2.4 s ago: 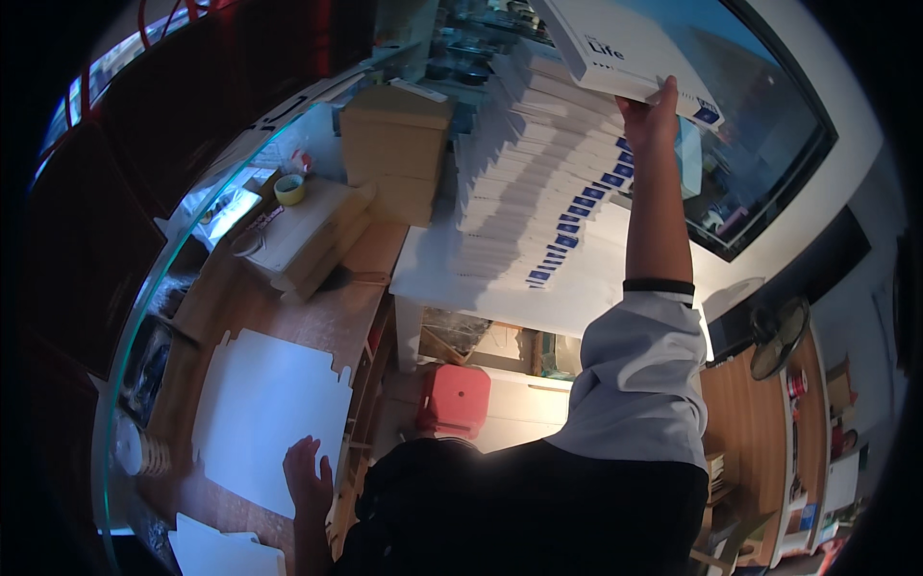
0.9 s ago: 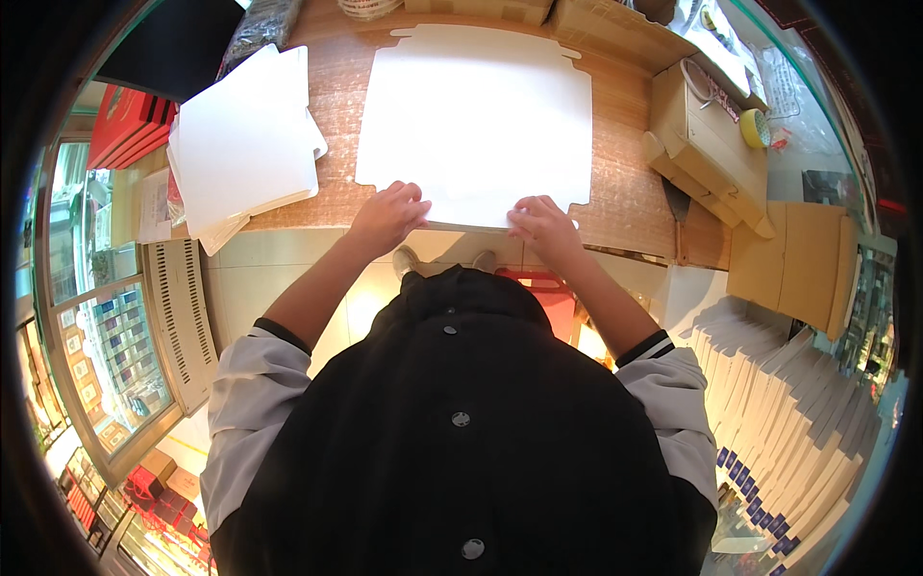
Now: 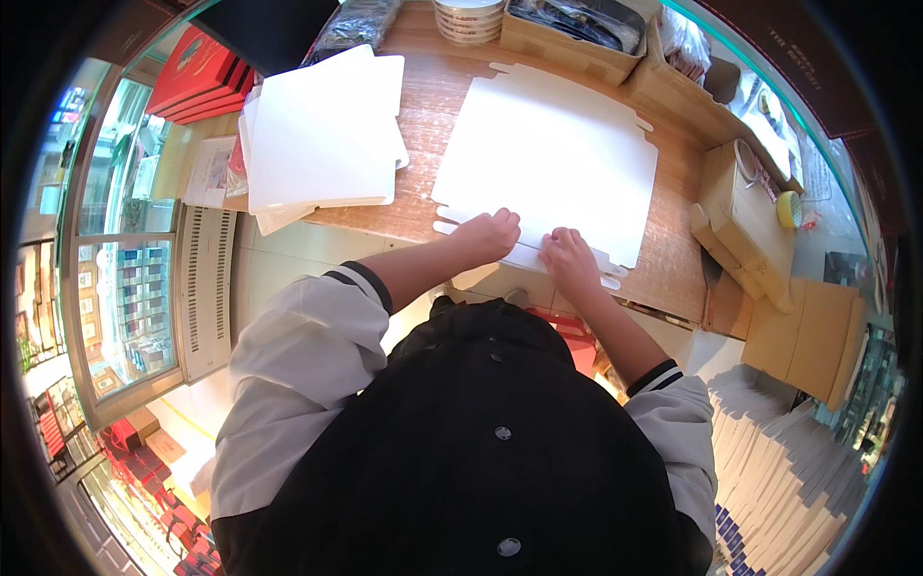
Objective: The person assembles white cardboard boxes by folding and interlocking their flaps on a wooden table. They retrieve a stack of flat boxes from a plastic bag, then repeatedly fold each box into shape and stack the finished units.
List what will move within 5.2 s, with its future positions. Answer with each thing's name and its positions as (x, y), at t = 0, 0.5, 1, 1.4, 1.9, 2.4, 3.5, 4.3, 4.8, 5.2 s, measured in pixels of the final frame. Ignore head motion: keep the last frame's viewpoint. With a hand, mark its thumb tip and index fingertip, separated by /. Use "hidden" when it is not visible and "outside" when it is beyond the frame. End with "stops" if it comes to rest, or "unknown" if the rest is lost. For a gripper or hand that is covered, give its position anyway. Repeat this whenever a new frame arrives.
white cardboard box blank with flaps: (548, 166) (542, 165) (547, 159) (546, 161) (550, 161) (584, 200) (565, 174) (571, 167) (573, 167) (579, 163)
left hand: (502, 240)/(500, 236) (507, 232)/(497, 227) (522, 228)/(516, 224) (501, 207)/(493, 209) (526, 230)/(531, 217) (479, 197)/(503, 181) (499, 246)/(498, 244) (507, 224)/(500, 209) (504, 220)/(488, 224) (520, 241)/(529, 222)
right hand: (547, 257)/(547, 249) (554, 248)/(552, 243) (574, 233)/(589, 234) (599, 244)/(604, 253) (641, 239)/(641, 250) (644, 281)/(640, 274) (565, 255)/(576, 251) (565, 241)/(578, 238) (580, 250)/(586, 262) (616, 246)/(618, 256)

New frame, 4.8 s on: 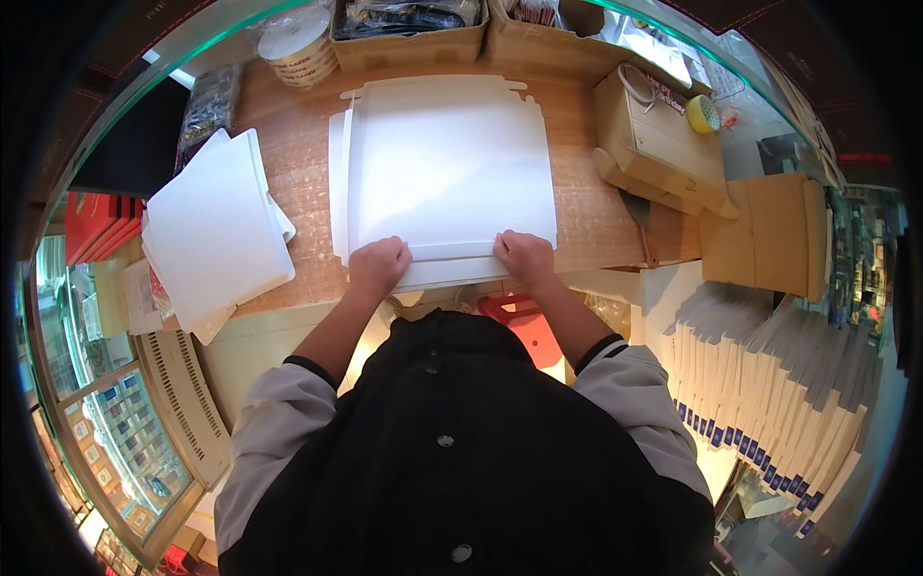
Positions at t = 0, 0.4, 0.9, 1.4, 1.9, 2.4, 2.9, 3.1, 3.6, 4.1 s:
white cardboard box blank with flaps: (450, 166) (451, 161) (497, 198) (448, 179) (445, 169) (443, 165) (442, 164) (444, 162) (443, 154) (441, 154)
left hand: (406, 243)/(393, 252) (428, 257)/(428, 236) (385, 256)/(390, 225) (402, 278)/(406, 265) (401, 259)/(398, 255) (406, 262)/(406, 256) (417, 257)/(417, 255) (418, 254)/(416, 252) (409, 229)/(402, 222) (395, 225)/(387, 235)
right hand: (493, 239)/(503, 248) (526, 223)/(532, 230) (582, 240)/(568, 223) (487, 279)/(493, 269) (483, 259)/(488, 250) (467, 254)/(472, 248) (456, 258)/(459, 253) (445, 255)/(450, 252) (490, 218)/(507, 207) (492, 223)/(502, 234)

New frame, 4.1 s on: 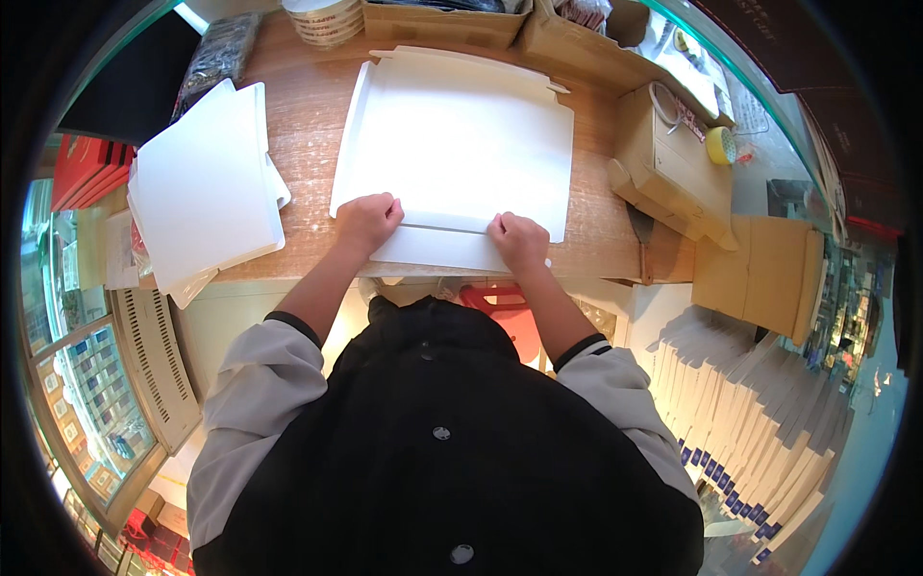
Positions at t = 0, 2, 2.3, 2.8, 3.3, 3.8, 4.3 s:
left hand: (398, 207)/(387, 216) (417, 228)/(418, 223) (408, 243)/(408, 239) (403, 228)/(390, 224) (433, 217)/(420, 222) (407, 208)/(395, 220) (433, 235)/(436, 220)
right hand: (498, 220)/(505, 232) (492, 229)/(500, 222) (472, 248)/(476, 244) (495, 242)/(493, 239) (450, 224)/(463, 228) (501, 218)/(506, 229) (538, 251)/(541, 234)

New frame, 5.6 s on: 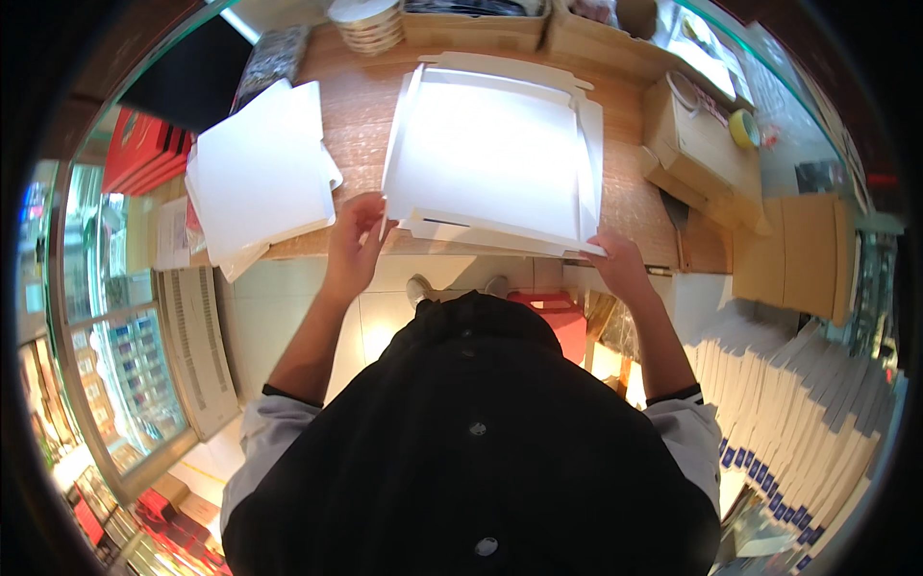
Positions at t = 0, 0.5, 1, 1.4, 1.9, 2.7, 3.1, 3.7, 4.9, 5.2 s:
white cardboard box blank with flaps: (493, 158) (487, 164) (486, 164) (491, 163) (490, 162) (523, 166) (509, 158) (491, 160) (489, 169) (491, 171)
left hand: (384, 223)/(379, 202) (393, 217)/(395, 218) (399, 242)/(396, 240) (404, 233)/(409, 228) (420, 240)/(411, 239) (463, 263)/(469, 254) (432, 228)/(433, 225) (444, 246)/(451, 247) (416, 215)/(397, 206) (417, 216)/(400, 206)
right hand: (581, 252)/(589, 247) (591, 251)/(592, 243) (564, 251)/(562, 247) (550, 242)/(547, 240) (546, 251)/(548, 247) (516, 260)/(517, 257) (520, 253)/(518, 249) (499, 285)/(502, 267) (565, 217)/(576, 211) (568, 220)/(579, 217)

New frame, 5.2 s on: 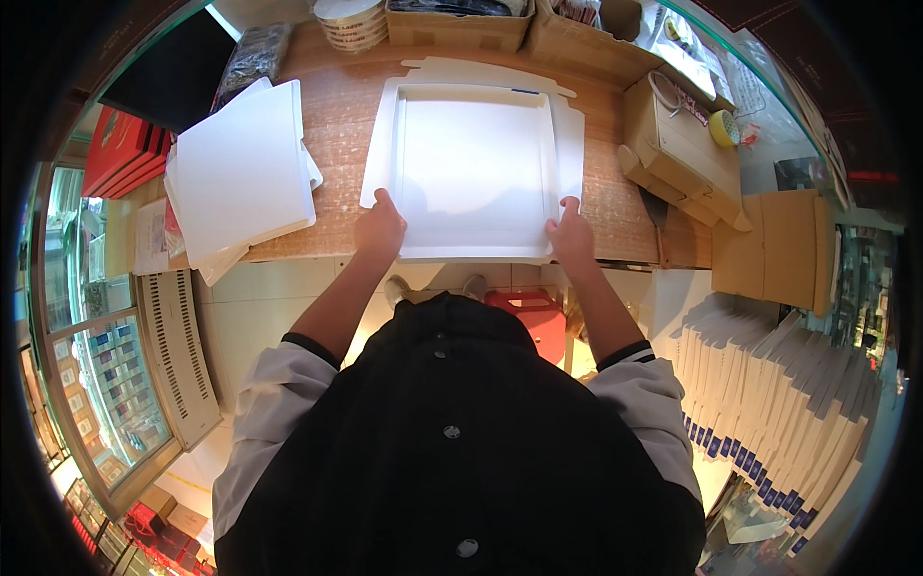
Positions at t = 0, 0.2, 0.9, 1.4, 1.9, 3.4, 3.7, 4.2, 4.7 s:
white cardboard box blank with flaps: (473, 170) (474, 172) (471, 174) (473, 168) (469, 161) (481, 163) (485, 163) (496, 170) (496, 174)
left hand: (398, 215)/(381, 205) (394, 219)/(387, 214) (378, 242)/(384, 233) (382, 233)/(386, 226) (377, 218)/(381, 213) (418, 240)/(405, 233) (445, 246)/(430, 244) (452, 270)/(458, 254) (458, 270)/(462, 265)
right hand: (549, 219)/(560, 216) (551, 227)/(556, 222) (561, 248)/(550, 237) (560, 235)/(554, 228) (552, 236)/(547, 227) (535, 249)/(540, 245) (506, 246)/(509, 240) (496, 263)/(499, 260) (496, 269)/(497, 266)

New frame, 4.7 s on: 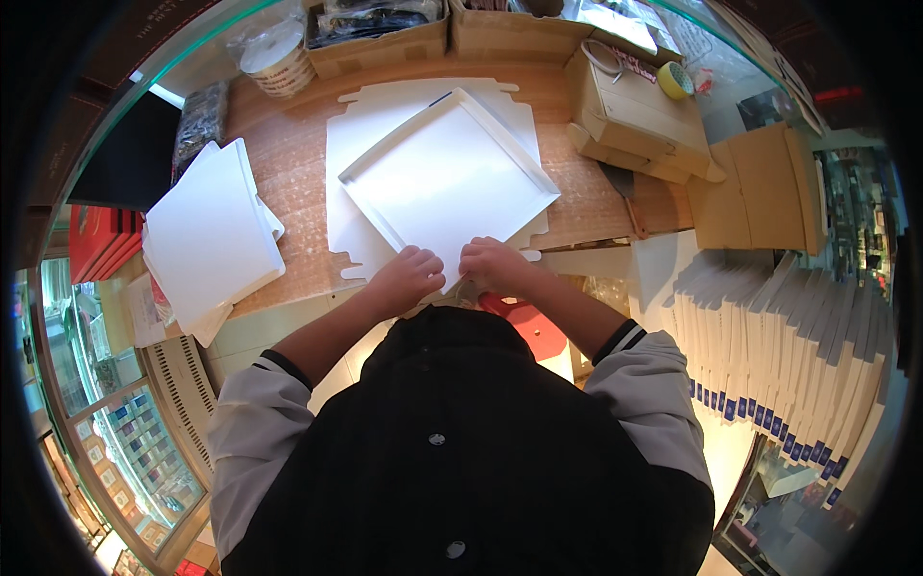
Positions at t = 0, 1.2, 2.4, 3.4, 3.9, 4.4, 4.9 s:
white cardboard box blank with flaps: (447, 184) (401, 174) (413, 168) (428, 168) (432, 164) (394, 176) hidden
flat white square cardboard insert: (212, 232) (212, 232) (212, 232) (220, 233) (209, 233) (226, 247) (404, 173)
left hand: (430, 287)/(432, 282) (403, 253)/(404, 250) (400, 252)/(406, 251) (207, 300)/(186, 317) (168, 299)/(172, 303) (201, 336)/(179, 317) (319, 247)/(297, 223)
right hand: (467, 278)/(467, 275) (454, 272)/(449, 259) (450, 275)/(445, 257) (456, 257)/(450, 236) (450, 257)/(445, 237) (354, 301)/(337, 235) (511, 212)/(492, 203)

